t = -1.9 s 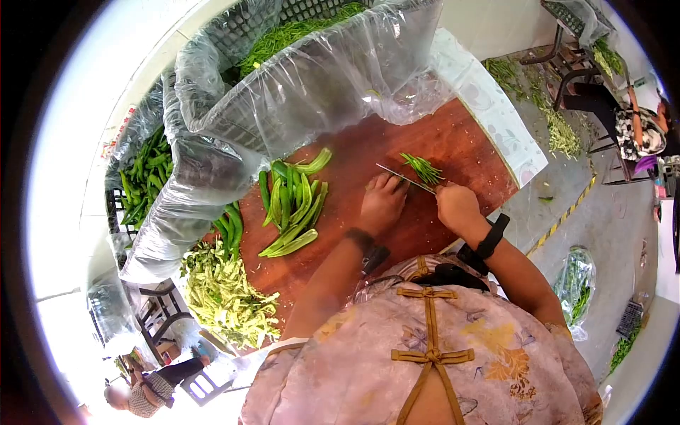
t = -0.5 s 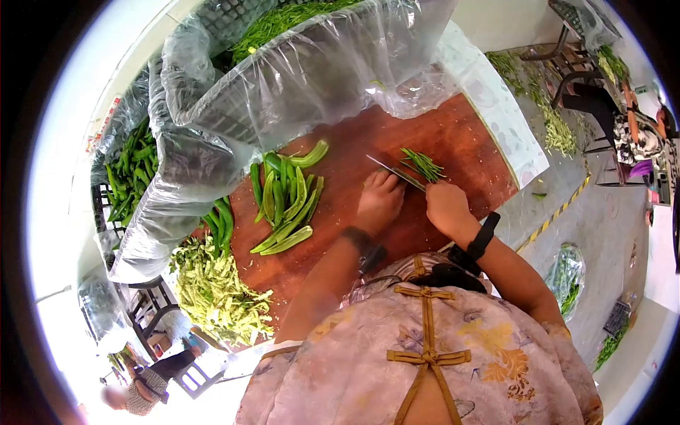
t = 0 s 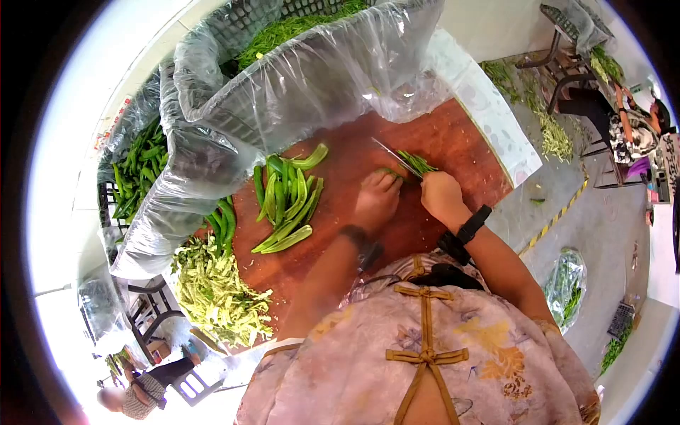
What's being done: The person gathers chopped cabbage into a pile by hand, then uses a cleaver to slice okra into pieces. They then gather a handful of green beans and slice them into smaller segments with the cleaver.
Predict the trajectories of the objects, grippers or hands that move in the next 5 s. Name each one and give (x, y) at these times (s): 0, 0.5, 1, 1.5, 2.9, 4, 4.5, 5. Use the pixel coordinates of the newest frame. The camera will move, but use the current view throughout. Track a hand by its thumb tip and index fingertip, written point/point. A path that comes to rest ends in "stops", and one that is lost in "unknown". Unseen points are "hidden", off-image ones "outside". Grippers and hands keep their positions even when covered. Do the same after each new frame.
steel cleaver: (401, 159) (394, 174) (394, 152) (391, 172) (403, 154) (398, 175) (397, 161) (384, 166)
right hand: (422, 181)/(427, 185) (427, 193)/(428, 196) (419, 174)/(423, 176) (424, 190)/(425, 192) (424, 178)/(430, 181) (433, 195)/(434, 197) (422, 181)/(426, 182) (415, 185)/(419, 188)

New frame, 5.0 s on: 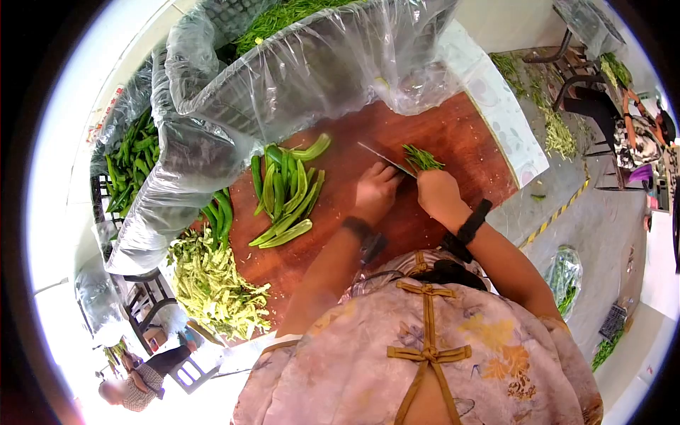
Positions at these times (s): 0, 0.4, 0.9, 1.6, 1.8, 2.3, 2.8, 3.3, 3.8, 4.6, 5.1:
steel cleaver: (389, 160) (402, 163) (385, 154) (392, 168) (381, 150) (394, 167) (395, 154) (379, 159) (401, 153) (411, 170) (400, 148)
right hand: (421, 182)/(424, 185) (430, 186)/(436, 188) (417, 177)/(420, 179) (426, 185)/(428, 188) (413, 170)/(418, 172) (428, 186)/(432, 188) (424, 176)/(428, 177) (413, 178)/(415, 180) (428, 176)/(433, 178) (445, 191)/(447, 192) (431, 175)/(432, 176)

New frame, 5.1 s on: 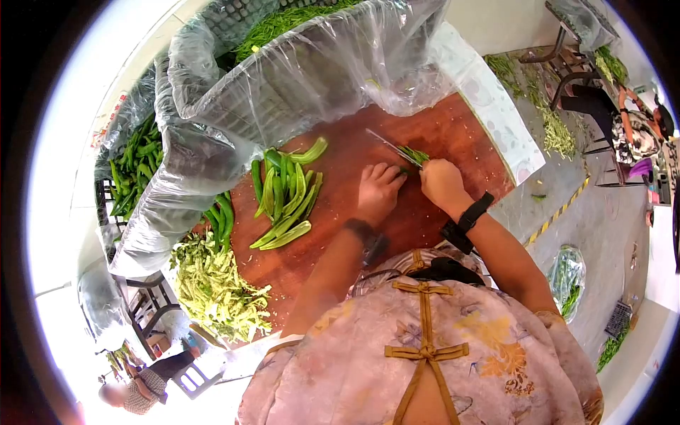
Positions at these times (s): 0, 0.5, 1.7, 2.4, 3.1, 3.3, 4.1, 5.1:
steel cleaver: (395, 149) (396, 166) (396, 151) (391, 163) (391, 164) (380, 149) (388, 161) (382, 149)
left hand: (396, 181)/(404, 173) (396, 183)/(404, 174) (392, 179)/(397, 172) (395, 180)/(401, 175) (393, 181)/(399, 176) (395, 182)/(399, 177) (394, 179)/(396, 176) (383, 181)/(387, 177)
right hand: (426, 174)/(427, 175) (429, 184)/(432, 186) (421, 175)/(427, 177) (424, 184)/(427, 187) (423, 183)/(427, 187) (412, 170)/(414, 174) (418, 180)/(423, 184) (408, 169)/(416, 172)

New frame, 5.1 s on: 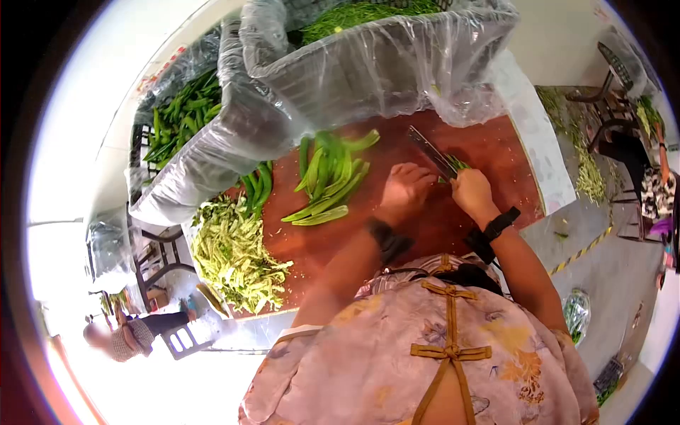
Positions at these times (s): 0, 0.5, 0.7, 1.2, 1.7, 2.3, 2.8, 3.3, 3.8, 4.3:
steel cleaver: (431, 153) (442, 156) (446, 163) (467, 176) (466, 177) (455, 185) (446, 175) (452, 184) (448, 176) (452, 159)
halved green pepper: (321, 217) (322, 212) (346, 198) (434, 181) stops
left hand: (428, 183)/(433, 179) (336, 216)/(337, 211) (353, 201)/(354, 195) (441, 185)/(449, 178) (429, 189)/(439, 179) (447, 201)/(459, 190) stops
right hand: (452, 177)/(459, 182) (462, 184)/(467, 187) (464, 191)/(472, 192) (486, 209)/(489, 210) (482, 205)/(487, 208) (483, 208)/(484, 209) (474, 196)/(475, 199) (480, 208)/(481, 208) (470, 199)/(474, 202) (468, 185)/(474, 189)

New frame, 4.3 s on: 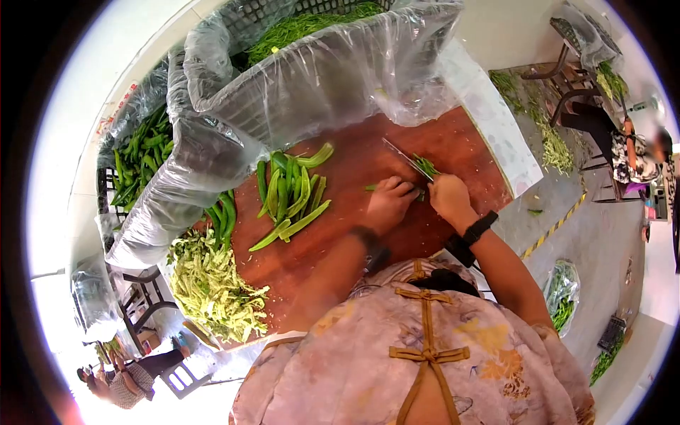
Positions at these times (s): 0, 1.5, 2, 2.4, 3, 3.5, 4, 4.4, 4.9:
steel cleaver: (409, 159) (399, 172) (409, 184) (390, 163) (410, 184) (402, 180) (400, 181) (406, 184) (408, 188)
right hand: (429, 183)/(435, 186) (425, 190)/(431, 193) (435, 203)/(442, 204) (417, 183)/(423, 184) (440, 206)/(441, 208) (431, 199)/(435, 200) (428, 199)/(433, 202) (431, 204)/(436, 206) (434, 208)/(439, 209)

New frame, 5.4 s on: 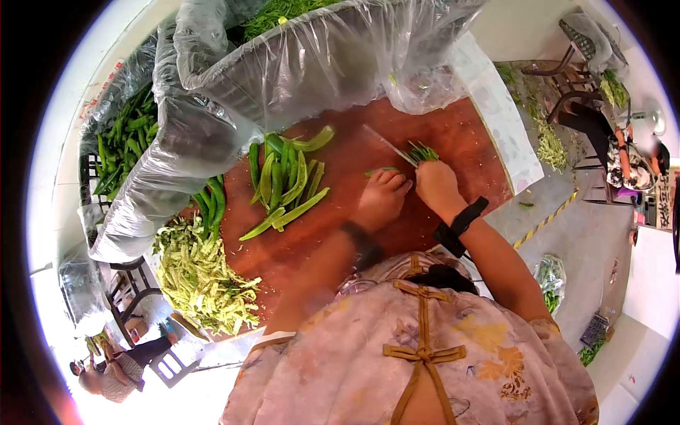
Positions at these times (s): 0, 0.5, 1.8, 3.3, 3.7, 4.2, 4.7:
steel cleaver: (391, 147) (409, 178) (411, 174) (406, 169) (410, 151) (413, 173) (404, 172)
halved green pepper: (388, 172) (390, 176) (399, 177) (398, 174) (399, 174) (407, 175) (399, 174)
right hand: (420, 173)/(423, 175) (437, 202)/(441, 205) (438, 199)/(442, 203) (428, 200)/(436, 204) (428, 178)/(435, 182) (437, 201)/(443, 204) (436, 201)/(437, 203)

